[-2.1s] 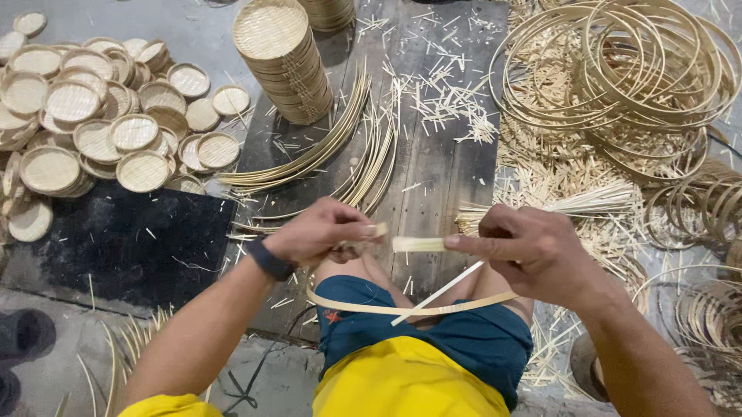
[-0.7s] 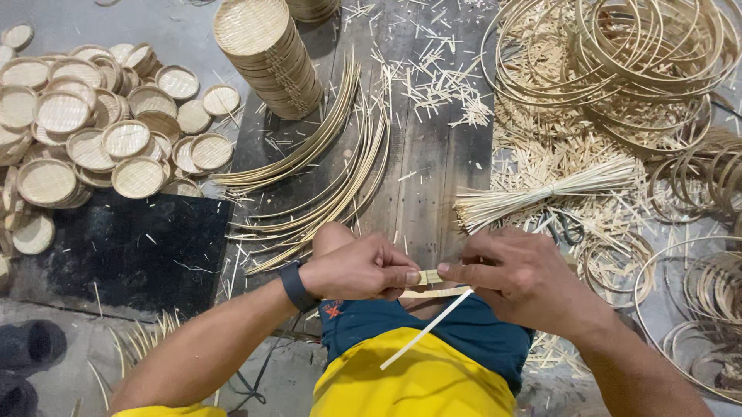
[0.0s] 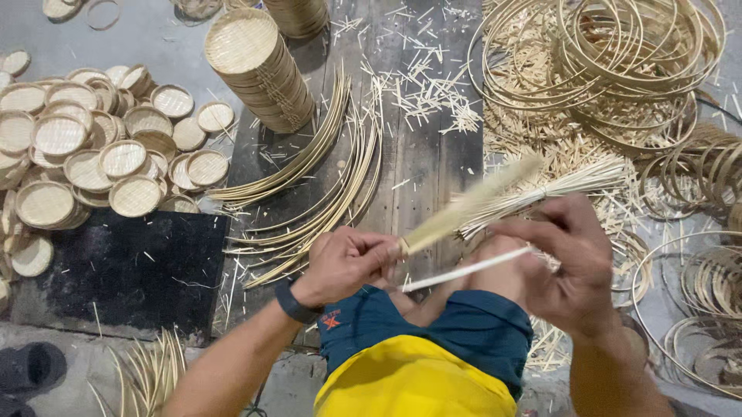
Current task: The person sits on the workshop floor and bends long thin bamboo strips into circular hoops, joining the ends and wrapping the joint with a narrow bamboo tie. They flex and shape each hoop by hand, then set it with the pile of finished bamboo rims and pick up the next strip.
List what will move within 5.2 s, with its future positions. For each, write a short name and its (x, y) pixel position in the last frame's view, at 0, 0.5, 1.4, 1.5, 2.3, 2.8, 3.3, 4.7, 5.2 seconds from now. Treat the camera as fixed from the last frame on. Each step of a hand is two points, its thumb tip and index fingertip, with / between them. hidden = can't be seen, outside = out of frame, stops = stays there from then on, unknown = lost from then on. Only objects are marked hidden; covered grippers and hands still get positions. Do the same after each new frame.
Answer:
large bamboo hoop: (464, 211) (433, 172) (428, 190) (432, 194) (456, 213) (470, 218) (477, 227) (425, 210) (506, 249)
narrow pale bamboo tie: (466, 270) (427, 241) (421, 256) (421, 256) (397, 213) (433, 270) (413, 255) (402, 237) (437, 277)
left hand: (395, 251)/(406, 257) (395, 243)/(408, 243) (391, 250)/(403, 255) (391, 252)/(402, 258) (424, 264)/(429, 273) (409, 262)/(418, 270) (423, 280)/(433, 279) (417, 263)/(429, 261) (432, 297)/(440, 296)
right hand: (496, 242)/(490, 230) (459, 256)/(462, 248) (451, 265)/(452, 268) (447, 262)/(450, 263) (422, 249)/(427, 232) (459, 281)/(456, 281) (405, 217)/(402, 222) (430, 266)/(427, 249) (408, 229)/(409, 241)

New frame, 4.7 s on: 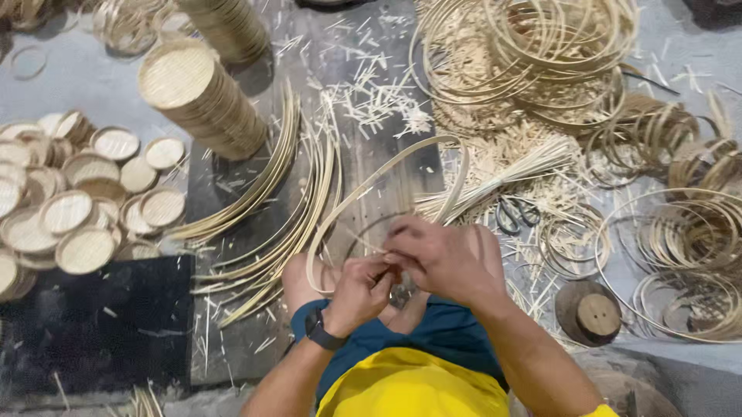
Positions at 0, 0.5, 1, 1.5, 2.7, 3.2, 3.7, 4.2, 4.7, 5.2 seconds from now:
large bamboo hoop: (388, 214) (470, 240) (383, 204) (373, 202) (255, 267) (285, 282) (280, 272) (283, 266) (288, 258) (299, 233)
narrow pale bamboo tie: (369, 246) (409, 279) (393, 263) (339, 249) (383, 241) (397, 238) (395, 240) (404, 243) hidden hidden
left hand: (389, 268)/(400, 264) (407, 300)/(416, 297) (387, 254)/(391, 236) (334, 263)/(326, 245) (371, 224)/(377, 225) (391, 216)/(403, 212) (391, 207)/(398, 214) (397, 216)/(406, 224) (405, 224)/(419, 235) (408, 234)/(417, 250)
right hand: (400, 270)/(394, 254) (373, 236)/(377, 248) (400, 271)/(393, 262) (328, 247)/(312, 248) (389, 231)/(381, 227) (398, 231)/(404, 228) (398, 239)/(401, 235) (403, 247)/(406, 245) (406, 255)/(416, 247) (415, 253)/(404, 243)

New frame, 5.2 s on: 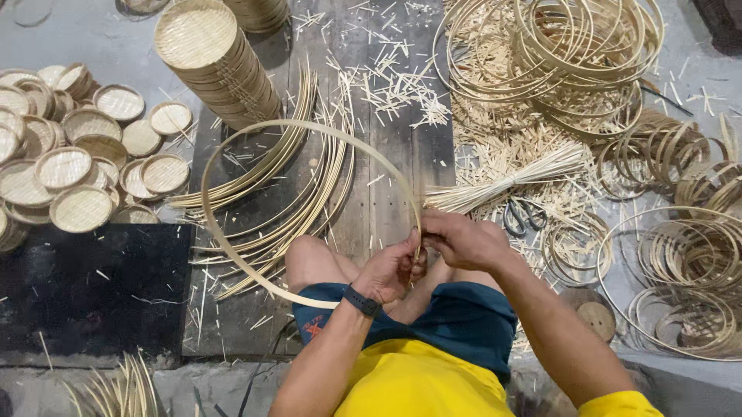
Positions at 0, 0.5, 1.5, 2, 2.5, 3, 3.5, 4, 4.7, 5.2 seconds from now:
large bamboo hoop: (311, 213) (353, 141) (475, 244) (467, 244) (465, 143) (437, 75) (436, 141) (488, 167) (493, 240) (491, 250)
narrow pale bamboo tie: hidden hidden hidden hidden (411, 208) (419, 211) (426, 213) (420, 209) hidden hidden
left hand: (421, 224)/(428, 241) (391, 205)/(415, 221) (387, 200)/(387, 209) (382, 203)/(380, 213) (405, 214)/(403, 201) (441, 227)/(456, 199) (411, 215)/(409, 195) (414, 215)/(415, 206) (413, 216)/(411, 221) (400, 208)/(406, 215)
right hand: (426, 245)/(415, 233) (422, 221)/(422, 213) (398, 207)/(397, 202) (394, 213)/(391, 207) (419, 216)/(416, 232) (435, 262)/(459, 271) (434, 220)/(431, 216) (426, 228)/(421, 223) (418, 213)/(426, 221) (415, 232)/(421, 186)

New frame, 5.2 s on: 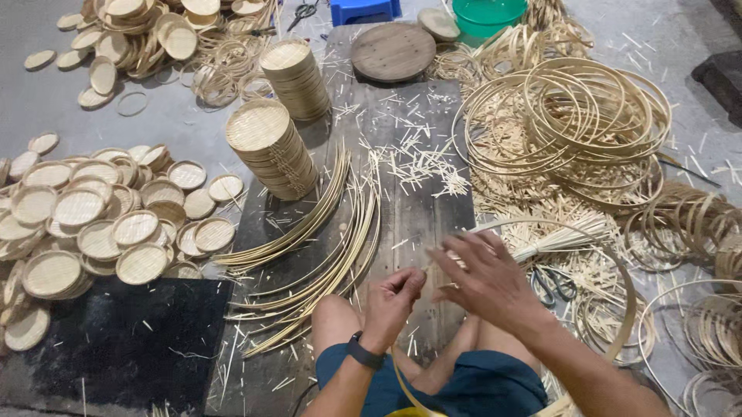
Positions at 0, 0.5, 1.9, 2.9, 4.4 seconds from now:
large bamboo hoop: (512, 319) (501, 331) (444, 282) (505, 346) (434, 262)
left hand: (421, 273)/(427, 280) (387, 242)/(399, 291) (330, 244)/(355, 249) (414, 227)/(418, 279) (331, 214)/(336, 239)
right hand: (434, 296)/(440, 253) (401, 286)/(419, 274) (543, 223)/(542, 212) (423, 276)/(449, 267) (570, 239)/(537, 249)

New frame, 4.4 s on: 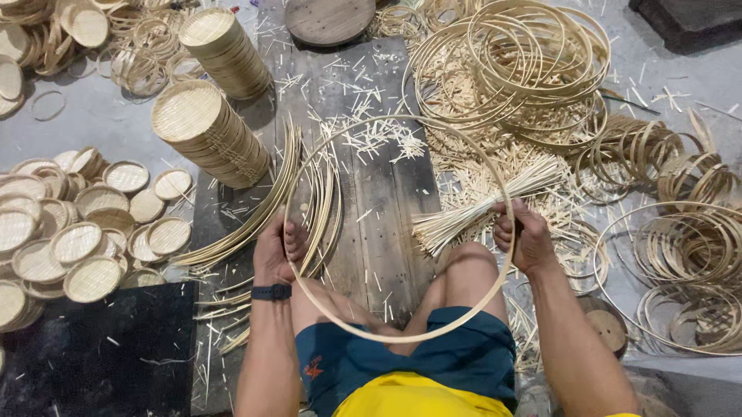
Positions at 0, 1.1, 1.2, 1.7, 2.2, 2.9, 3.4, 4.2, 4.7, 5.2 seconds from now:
large bamboo hoop: (399, 227) (537, 53) stops
long curved bamboo strip: hidden hidden hidden (305, 246) (315, 233) (331, 171) (351, 186) (370, 259) (395, 236) (397, 236)
long flat bamboo strip: hidden hidden hidden (311, 241) (320, 205) (433, 134) (450, 129) (532, 120) (514, 114) (520, 117)
left hand: (281, 195)/(289, 219) (289, 257)/(279, 253) (289, 271)/(268, 260) (274, 280)/(279, 278) (324, 265)/(332, 266) (350, 262)/(360, 259) (387, 243)/(387, 219) (367, 187)/(379, 189) (427, 239)/(441, 224) (427, 246)/(445, 237)
right hand: (518, 184)/(490, 198) (587, 158)/(573, 160) (554, 179)/(540, 186) (450, 277)/(451, 274) (369, 299)/(366, 281) (436, 244)/(424, 258) (433, 242)/(426, 239) (467, 207)/(464, 196) (460, 184)/(459, 173) (459, 198)/(458, 186)

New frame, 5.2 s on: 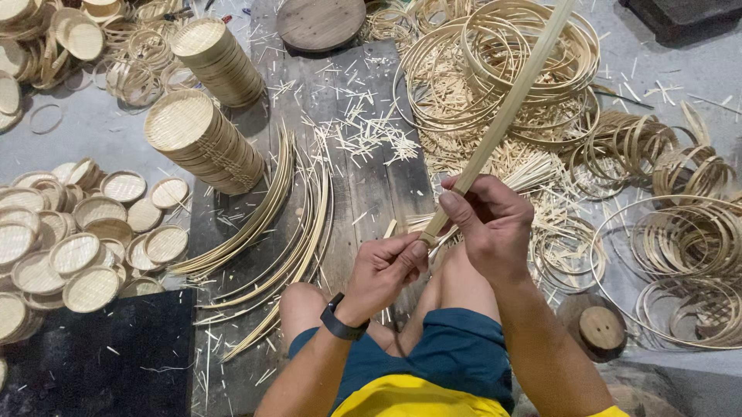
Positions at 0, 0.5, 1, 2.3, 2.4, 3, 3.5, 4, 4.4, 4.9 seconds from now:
long curved bamboo strip: (388, 237) (385, 261) (334, 302) (354, 263) (355, 263) (356, 253) (347, 276) (335, 280) (325, 284) (312, 289)
long flat bamboo strip: (504, 116) (413, 130) (205, 165) (396, 107) (400, 105) (482, 124) (521, 122) (519, 148) (489, 94) (395, 57)
narrow pale bamboo tie: hidden hidden hidden (368, 244) (369, 246) (390, 246) (308, 198) (412, 247) (384, 220) (374, 214)
left hand: (418, 247)/(436, 238) (369, 247)/(383, 238) (252, 289)/(269, 277) (361, 257)/(371, 242) (364, 258)/(374, 242) (394, 264)/(401, 246) (408, 251)/(418, 248) (403, 257)/(415, 260) (383, 236)/(392, 223) (353, 207)/(364, 203)
right hand: (447, 199)/(445, 187) (462, 190)/(459, 177) (415, 239)/(410, 235) (386, 252)/(379, 241) (386, 255)/(380, 244) (374, 220)/(377, 213) (355, 226)/(368, 220) (399, 207)/(413, 212) (389, 218)/(391, 220) (400, 257)/(392, 256)

